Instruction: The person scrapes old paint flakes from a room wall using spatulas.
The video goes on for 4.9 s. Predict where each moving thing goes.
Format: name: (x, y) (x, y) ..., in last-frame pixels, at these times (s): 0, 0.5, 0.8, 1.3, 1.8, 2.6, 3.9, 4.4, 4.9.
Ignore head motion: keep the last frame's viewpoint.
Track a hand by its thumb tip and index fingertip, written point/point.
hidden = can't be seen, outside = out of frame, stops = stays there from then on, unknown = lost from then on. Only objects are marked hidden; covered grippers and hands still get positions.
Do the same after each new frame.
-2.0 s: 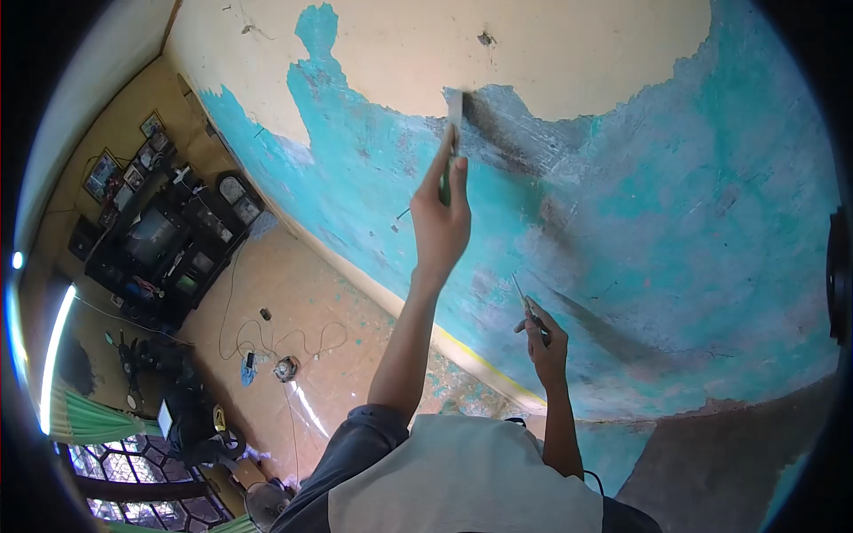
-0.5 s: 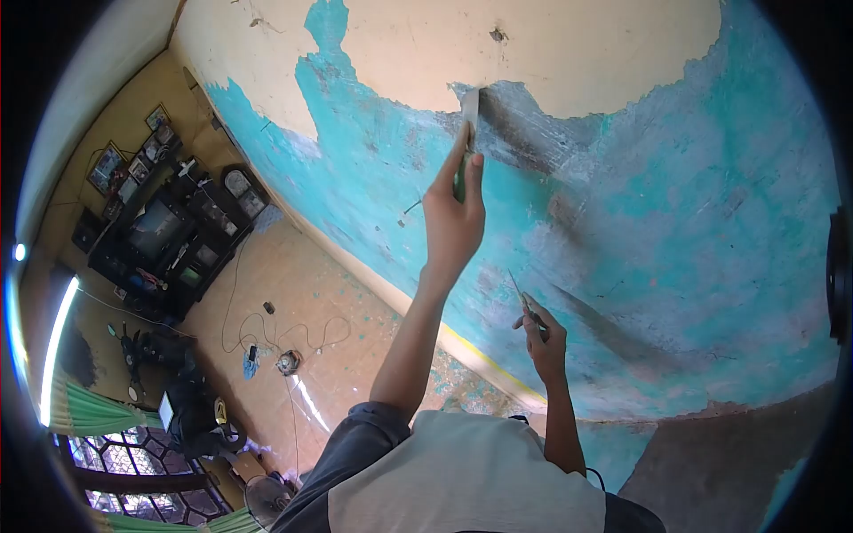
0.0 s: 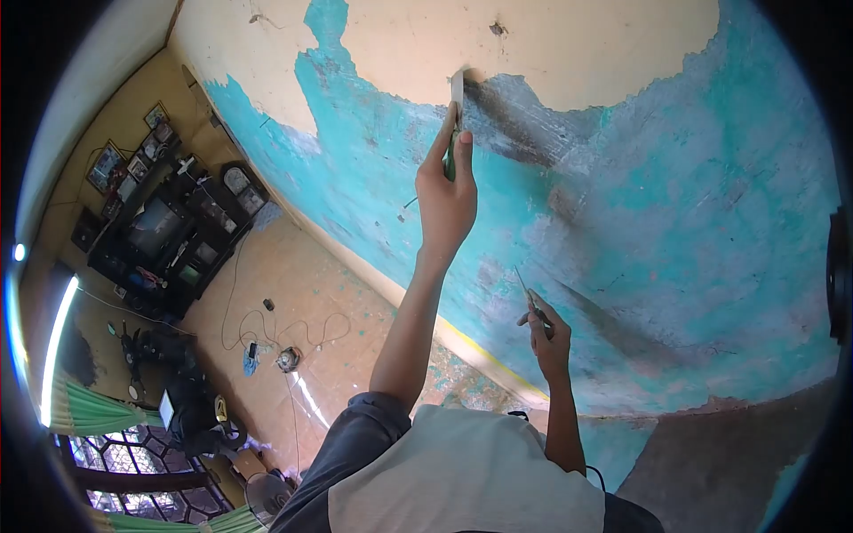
green-handled spatula: (454, 124) (460, 129) (458, 127) (456, 129) (471, 162) (466, 146) (462, 148) (454, 131) (443, 120)
left hand: (468, 135)/(453, 109) (474, 138)/(459, 113) (468, 133)/(453, 108) (468, 144)/(455, 117) (477, 175)/(467, 155) (474, 162)/(461, 130) (471, 164)/(457, 139) (464, 147)/(450, 125) (456, 133)/(443, 112)

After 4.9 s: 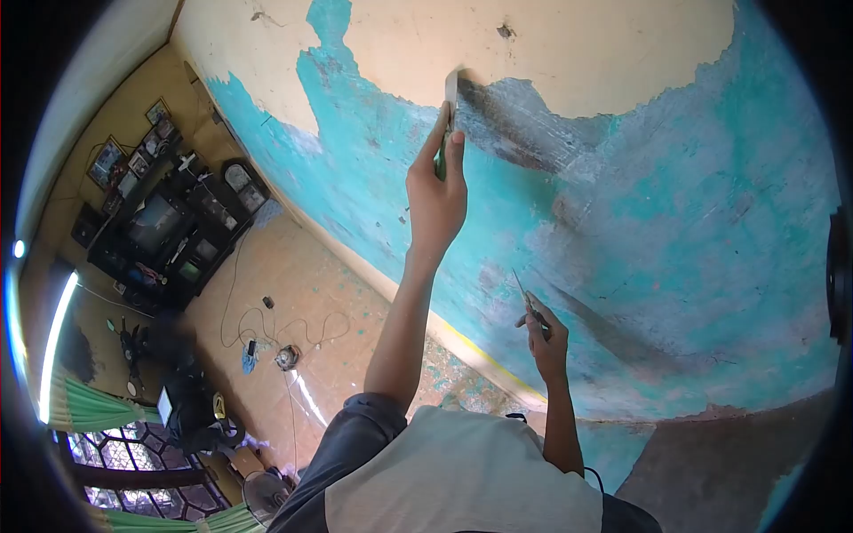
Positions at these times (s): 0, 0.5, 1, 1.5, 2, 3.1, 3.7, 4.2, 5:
green-handled spatula: (448, 124) (471, 149) (457, 136) (460, 143) (452, 128) (448, 132) (460, 145) (448, 135) (453, 144)
left hand: (461, 137)/(447, 115) (478, 165)/(466, 140) (470, 147)/(453, 122) (472, 154)/(457, 127) (461, 140)/(451, 117) (457, 146)/(446, 125) (469, 162)/(458, 141) (459, 148)/(445, 124) (461, 160)/(451, 138)

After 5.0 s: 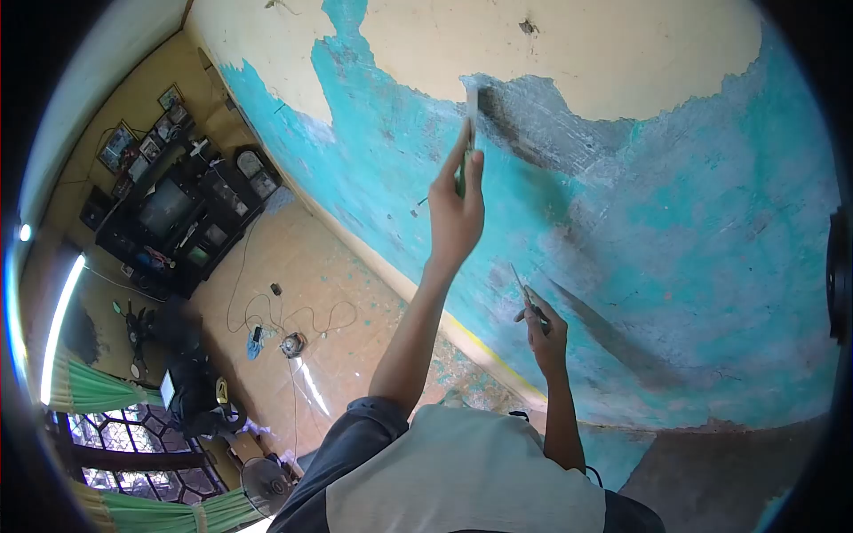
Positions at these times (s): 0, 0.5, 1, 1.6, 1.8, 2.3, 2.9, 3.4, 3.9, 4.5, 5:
green-handled spatula: (469, 140) (483, 175) (485, 284) (462, 262) (475, 206) (476, 136) (479, 160) (463, 131) (474, 160) (565, 194) (569, 175)
brown-handled spatula: (529, 301) (532, 312) (533, 337) (522, 333) (514, 331) (512, 329) (510, 325) (511, 326) (513, 328) (533, 339) (538, 339)
left hand: (477, 158)/(467, 134) (491, 188)/(477, 155) (490, 307)/(479, 274) (467, 287)/(459, 246) (479, 228)/(473, 186) (482, 157)/(471, 120) (485, 175)/(472, 140) (470, 145)/(457, 111) (481, 175)/(471, 140) (566, 222)/(564, 171) (569, 197)/(564, 151)
right hand: (527, 312)/(527, 291) (532, 324)/(532, 302) (534, 348)/(533, 326) (523, 344)/(521, 324) (514, 341)/(512, 320) (511, 338)/(512, 317) (509, 337)/(510, 315) (511, 338)/(512, 317) (512, 340)/(512, 318) (532, 346)/(534, 326) (537, 347)/(539, 327)

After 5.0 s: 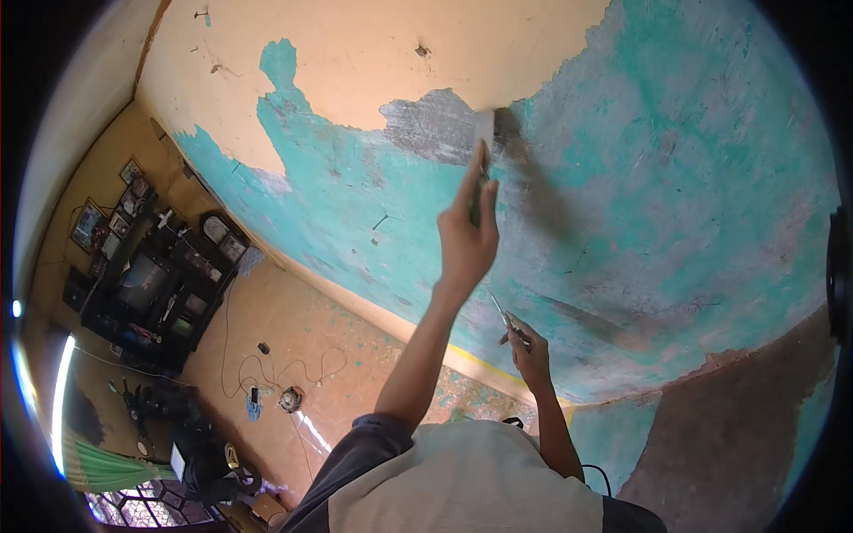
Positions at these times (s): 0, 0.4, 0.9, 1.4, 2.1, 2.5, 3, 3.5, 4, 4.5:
green-handled spatula: (482, 163) (472, 153) (469, 140) (478, 166) (483, 151) (481, 150) (487, 168) (477, 264) (456, 336) (458, 336)
brown-handled spatula: (509, 325) (511, 324) (512, 326) (519, 332) (523, 326) (518, 326) (511, 331) (528, 343) (490, 354) (480, 371)
left hand: (486, 180)/(474, 144) (480, 175)/(467, 141) (478, 163)/(466, 125) (486, 184)/(472, 147) (489, 176)/(477, 140) (483, 170)/(475, 136) (493, 186)/(484, 149) (486, 287)/(477, 252) (477, 350)/(473, 345) (481, 365)/(484, 368)
right hand: (510, 332)/(508, 314) (513, 332)/(510, 314) (512, 336)/(511, 317) (519, 341)/(518, 322) (523, 334)/(522, 316) (518, 335)/(517, 316) (512, 340)/(511, 321) (525, 353)/(526, 333) (500, 365)/(501, 350) (503, 352)/(493, 345)

